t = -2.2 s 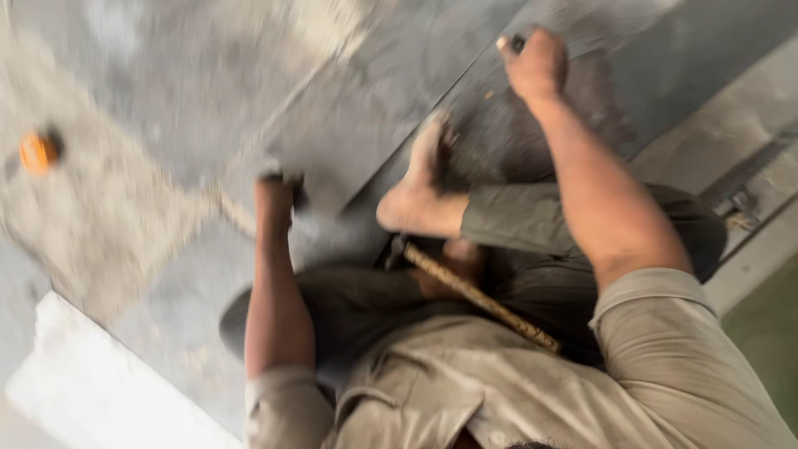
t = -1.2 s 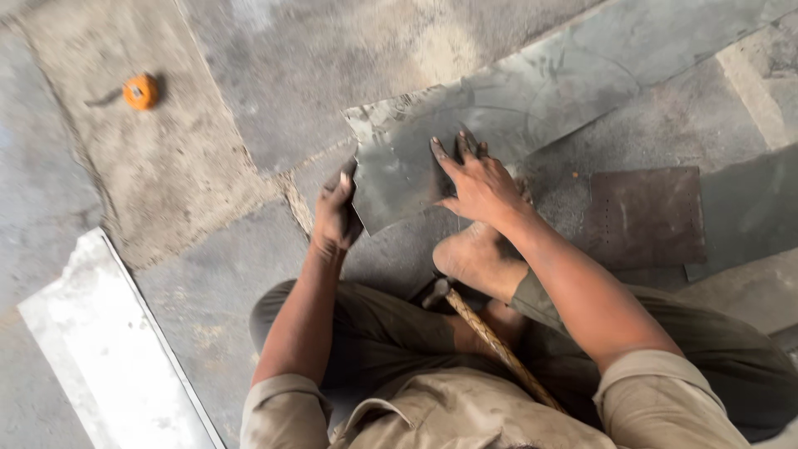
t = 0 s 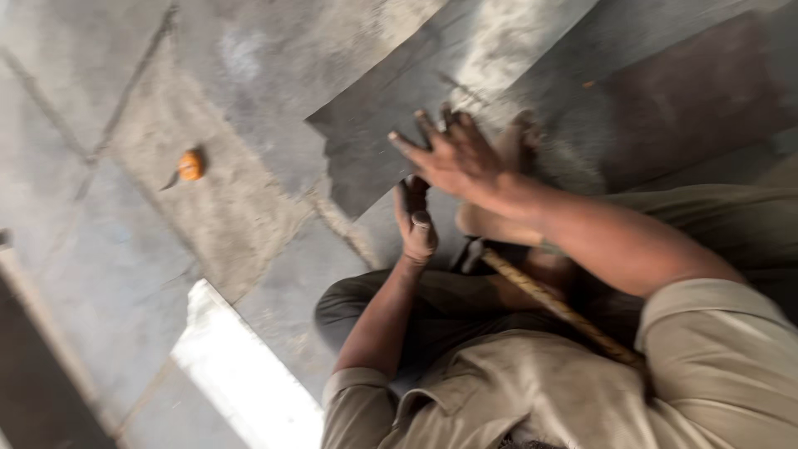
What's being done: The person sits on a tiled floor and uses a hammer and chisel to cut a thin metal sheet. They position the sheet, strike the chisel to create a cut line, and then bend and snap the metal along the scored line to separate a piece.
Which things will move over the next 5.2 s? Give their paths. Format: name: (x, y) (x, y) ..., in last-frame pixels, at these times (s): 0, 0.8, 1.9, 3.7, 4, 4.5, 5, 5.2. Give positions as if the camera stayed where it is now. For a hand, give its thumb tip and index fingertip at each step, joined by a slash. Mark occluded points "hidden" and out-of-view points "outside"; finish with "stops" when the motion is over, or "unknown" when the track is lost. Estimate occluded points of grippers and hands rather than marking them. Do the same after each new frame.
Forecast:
long grey metal strip: (455, 69) (364, 148) (348, 186) (370, 169) (364, 164) (377, 161) (339, 198) (327, 197)
left hand: (409, 205)/(397, 175) (204, 299)/(205, 302) (220, 322)/(227, 321) (441, 199)/(394, 167) (440, 202)/(395, 164) (409, 176)/(360, 153) (445, 187)/(425, 142) (440, 182)/(414, 140)
right hand: (418, 165)/(395, 135) (421, 135)/(441, 55) (424, 173)/(414, 125) unknown

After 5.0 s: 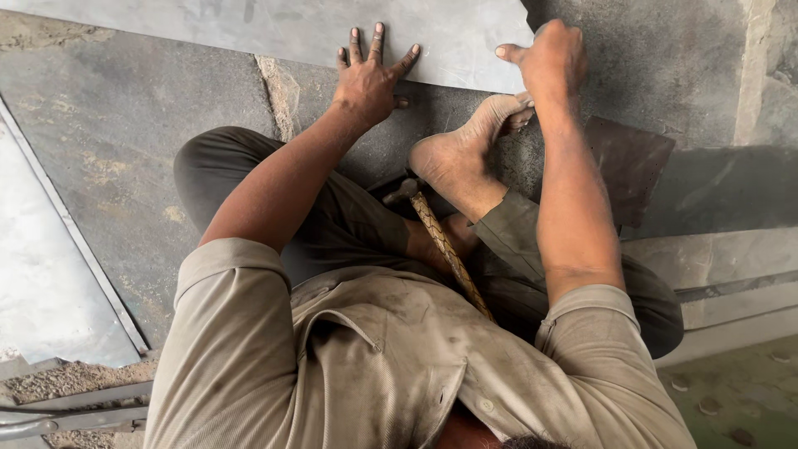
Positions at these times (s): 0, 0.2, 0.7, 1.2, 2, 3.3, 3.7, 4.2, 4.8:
long grey metal strip: (287, 27) (275, 15) (224, 3) outside (201, 9) (197, 7) (185, 0) outside (197, 1)
wooden-handled hammer: (443, 246) (443, 246) (443, 246) (435, 264) (511, 77) (499, 97) (499, 108) (507, 129) (498, 165)
left hand: (406, 107)/(419, 48) (407, 100)/(413, 37) (361, 76)/(338, 78) (363, 82)/(349, 68) (404, 96)/(413, 51) (399, 99)/(406, 54) stops
right hand: (500, 51)/(530, 63) (495, 41)/(522, 52) (488, 57)/(521, 59) (425, 270)/(431, 235) (502, 105)/(524, 62) (492, 118)/(508, 72) (492, 137)/(508, 92) (499, 155)/(517, 115) (496, 187)/(509, 183)

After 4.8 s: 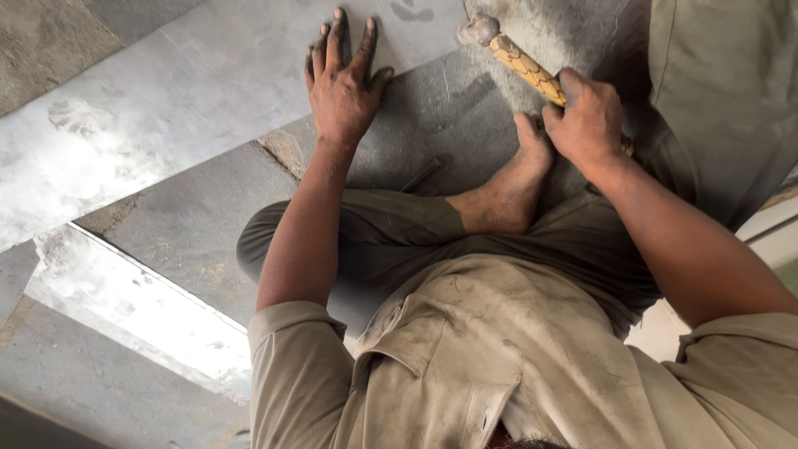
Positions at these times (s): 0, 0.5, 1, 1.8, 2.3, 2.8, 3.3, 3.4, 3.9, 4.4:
long grey metal strip: (193, 94) (198, 87) (107, 117) stops
wooden-handled hammer: (539, 80) (501, 104) (491, 119) stops
rusty brown metal plate: (630, 56) (630, 56) outside outside outside outside outside outside outside outside
small dark chisel: (421, 176) (421, 176) (403, 108) (379, 98) (374, 91) (376, 85) (374, 86) (364, 87) (374, 105) (384, 122)
left hand: (390, 74)/(373, 23) (364, 61)/(357, 28) (433, 114)/(434, 92) (397, 91)/(390, 76) (393, 87)/(385, 73) (395, 84)/(386, 71) (395, 82)/(384, 63) (391, 77)/(370, 31) (311, 83)/(233, 44) (408, 97)/(341, 8)
right hand: (549, 103)/(563, 91) (530, 119)/(522, 93) outside/(560, 12) (536, 41)/(490, 2) (550, 67)/outside (553, 70)/outside (545, 71)/outside (544, 55)/outside outside outside

